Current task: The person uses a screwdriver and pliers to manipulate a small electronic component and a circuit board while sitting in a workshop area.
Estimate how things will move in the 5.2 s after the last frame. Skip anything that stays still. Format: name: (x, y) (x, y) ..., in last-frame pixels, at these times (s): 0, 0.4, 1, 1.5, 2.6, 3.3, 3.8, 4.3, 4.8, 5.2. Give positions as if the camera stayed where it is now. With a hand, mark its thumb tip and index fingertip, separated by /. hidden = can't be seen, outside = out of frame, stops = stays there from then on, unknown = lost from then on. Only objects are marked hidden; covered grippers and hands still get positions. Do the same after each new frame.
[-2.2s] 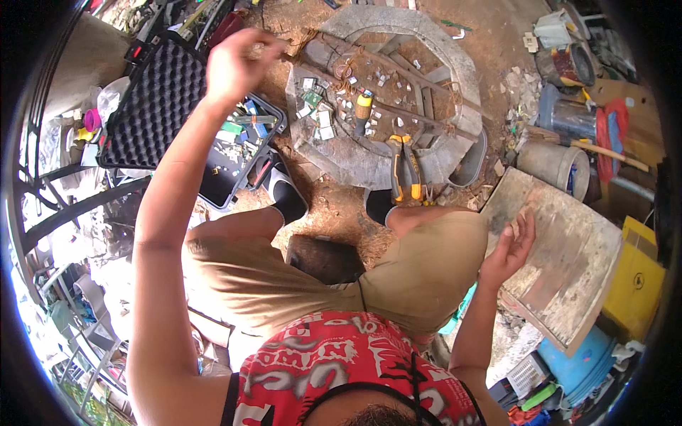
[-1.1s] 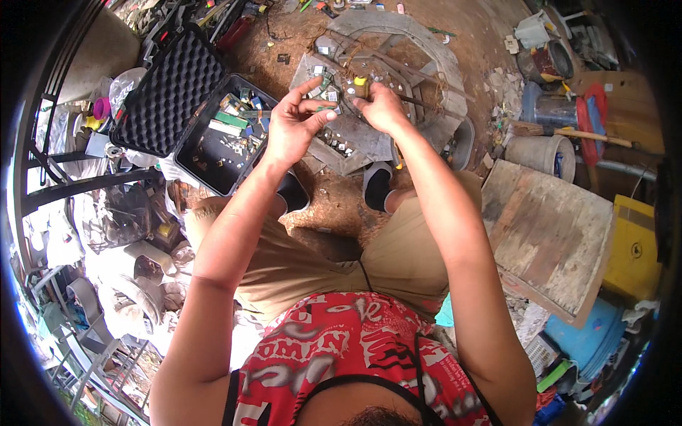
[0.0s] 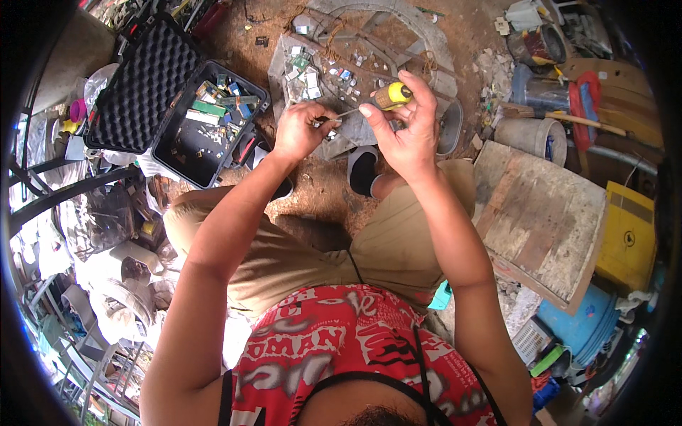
thick yellow-handled screwdriver: (384, 99) (376, 95) (420, 126) (372, 153) (350, 130) (358, 138) (353, 139) (377, 85) hidden hidden
small green circuit board: (323, 120) (324, 119) (352, 116) (349, 119) (334, 124) (337, 127) (335, 125) (330, 116) hidden hidden
left hand: (335, 126)/(331, 118) (337, 123)/(331, 114) (342, 121)/(344, 115) (344, 124)/(349, 113) (328, 128)/(329, 115) (333, 131)/(333, 118) (334, 133)/(332, 119) (323, 123)/(325, 111) (314, 102)/(309, 90) (294, 86)/(287, 73)
right hand: (363, 110)/(402, 72) (356, 109)/(384, 72) (400, 123)/(398, 105) (362, 134)/(361, 122) (347, 138)/(345, 121) (351, 141)/(340, 121) (350, 141)/(343, 122) (348, 98)/(349, 95) unknown

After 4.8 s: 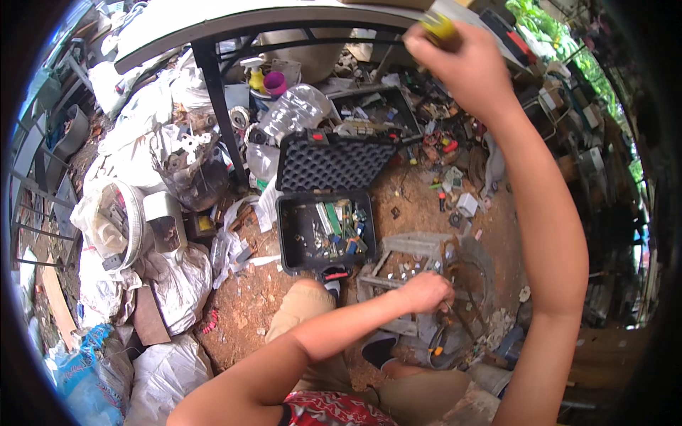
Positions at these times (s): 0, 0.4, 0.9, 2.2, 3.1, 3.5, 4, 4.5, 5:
thick yellow-handled screwdriver: (440, 31) hidden hidden (489, 331) (466, 324) (466, 322) (447, 305) (451, 305) (440, 305)
left hand: (442, 310)/(445, 303) (449, 300)/(451, 291) (453, 305)/(456, 294) (427, 317)/(428, 312) (415, 315)/(416, 309) (417, 314)/(419, 308) (419, 314)/(417, 305) (423, 315)/(421, 305) (425, 315)/(420, 309)
right hand: (413, 42)/(414, 44) outside outside (490, 331)/(509, 321) (454, 323)/(474, 314) (455, 320)/(474, 311) (446, 313)/(467, 301) (450, 312)/(471, 300) (448, 327)/(479, 318)

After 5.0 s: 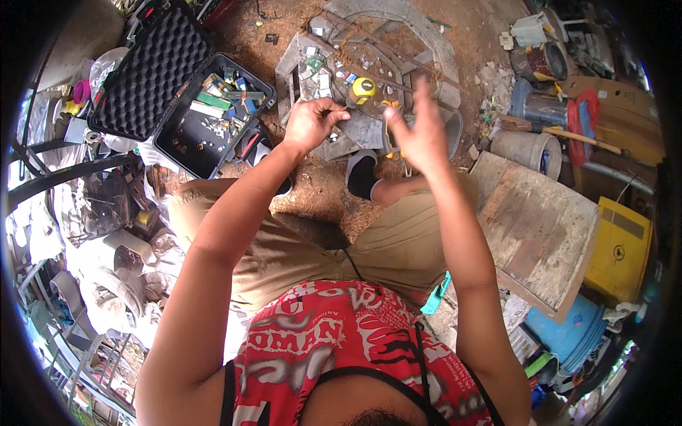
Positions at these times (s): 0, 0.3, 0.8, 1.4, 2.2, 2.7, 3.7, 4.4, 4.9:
yellow and black pliers: (390, 132) (390, 132) (409, 100) (416, 109) (385, 137) stops
slim black and yellow screwdriver: hidden hidden hidden hidden (403, 163) (422, 151) (424, 154) (418, 150) (403, 139)
small green circuit board: (328, 113) (330, 112) (331, 112) (333, 115) (368, 119) (350, 101) (365, 112) (359, 96) (361, 101)
left hand: (348, 117)/(339, 114) (348, 114)/(339, 112) (349, 115)/(340, 113) (352, 118)/(341, 114) (365, 123)/(355, 112) (365, 111)/(374, 100) (367, 121)/(374, 108) (366, 104)/(377, 79) (370, 104)/(380, 89)
right hand: (382, 116)/(426, 80) (387, 136)/(414, 107) (412, 136)/(427, 88) (405, 124)/(429, 104) (413, 183)/(411, 140) (434, 172)/(431, 142) (432, 169)/(426, 140) (425, 164)/(419, 137) (416, 163)/(405, 136)

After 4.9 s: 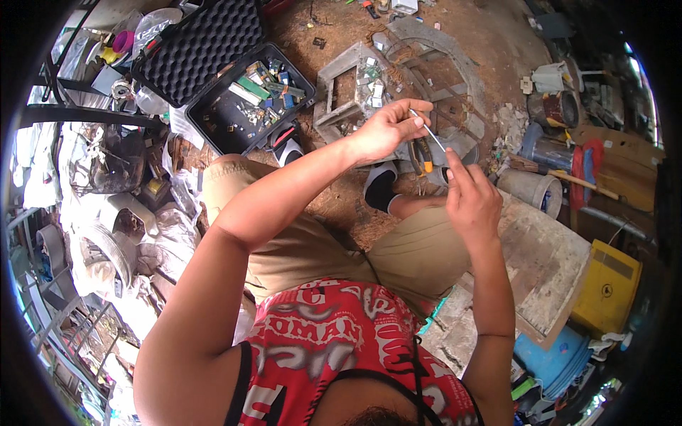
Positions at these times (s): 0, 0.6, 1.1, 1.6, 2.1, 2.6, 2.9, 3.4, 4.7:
slim black and yellow screwdriver: (445, 152) (447, 148) (444, 144) (445, 138) (451, 150) (439, 141) (441, 133) (444, 140) (439, 134)
small green circuit board: (413, 114) (407, 113) (409, 106) (399, 106) (404, 102) (395, 104) (395, 110) (398, 99) (409, 123)
left hand: (422, 118)/(430, 107) (412, 116)/(420, 110) (413, 110)/(421, 94) (404, 113)/(416, 96) (404, 103)/(420, 90) (398, 111)/(407, 95) (398, 118)/(408, 104) (401, 105)/(412, 92) (404, 129)/(410, 125)
right hand: (452, 175)/(448, 150) (459, 164)/(451, 143) (452, 170)/(449, 142) (461, 163)/(453, 137) (464, 175)/(460, 149) (448, 167)/(442, 140) (454, 152)/(447, 132) (452, 165)/(446, 139) (422, 137)/(435, 117)

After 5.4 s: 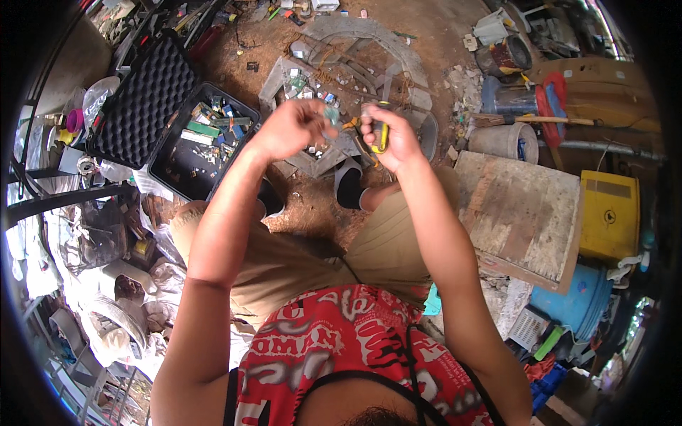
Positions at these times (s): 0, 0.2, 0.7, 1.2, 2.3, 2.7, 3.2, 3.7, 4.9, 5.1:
slim black and yellow screwdriver: (383, 124) (386, 115) (388, 110) (460, 123) (378, 129) (363, 120) (370, 121) (382, 117) (373, 124) (373, 124)
small green circuit board: (330, 114) (304, 88) (330, 104) (340, 120) hidden hidden hidden hidden hidden hidden
small green circuit board with silver shield: hidden hidden hidden hidden (302, 112) (339, 122) (349, 127) (352, 122) (347, 131) (348, 133)
left hand: (326, 124)/(330, 122) (309, 95)/(312, 84) (327, 114)/(331, 95) (346, 131)/(344, 113) (304, 121)/(303, 111) (336, 132)/(332, 110) (343, 140)/(344, 119) (338, 131)/(336, 120) (340, 127)/(343, 121) (341, 129)/(345, 124)
right hand: (373, 105)/(366, 108) (366, 119)/(369, 114) (372, 109)/(372, 105) (443, 117)/(444, 116) (362, 134)/(363, 127) (346, 126)/(347, 117) (357, 121)/(352, 116) (358, 120)/(359, 115) (358, 133)/(356, 129) (357, 135)/(355, 131)

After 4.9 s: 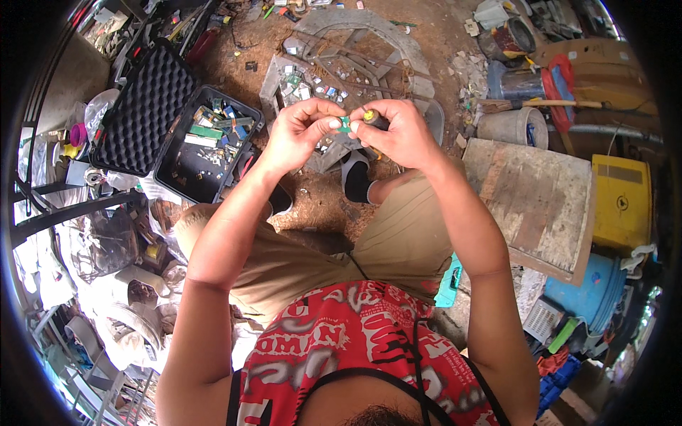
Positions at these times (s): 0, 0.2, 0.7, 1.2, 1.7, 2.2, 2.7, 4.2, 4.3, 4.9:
small green circuit board with silver shield: (344, 125) (346, 127) (346, 129) (344, 127) (345, 129) (344, 135) (342, 128) (223, 62) (222, 61) (184, 67)
left hand: (337, 121)/(340, 115) (338, 123)/(342, 117) (338, 125)/(343, 122) (339, 121)/(346, 120) (339, 125)/(345, 123) (339, 129)/(343, 127) (335, 124)/(343, 119) (210, 63)/(221, 59) (207, 63)/(218, 59) (181, 72)/(184, 68)

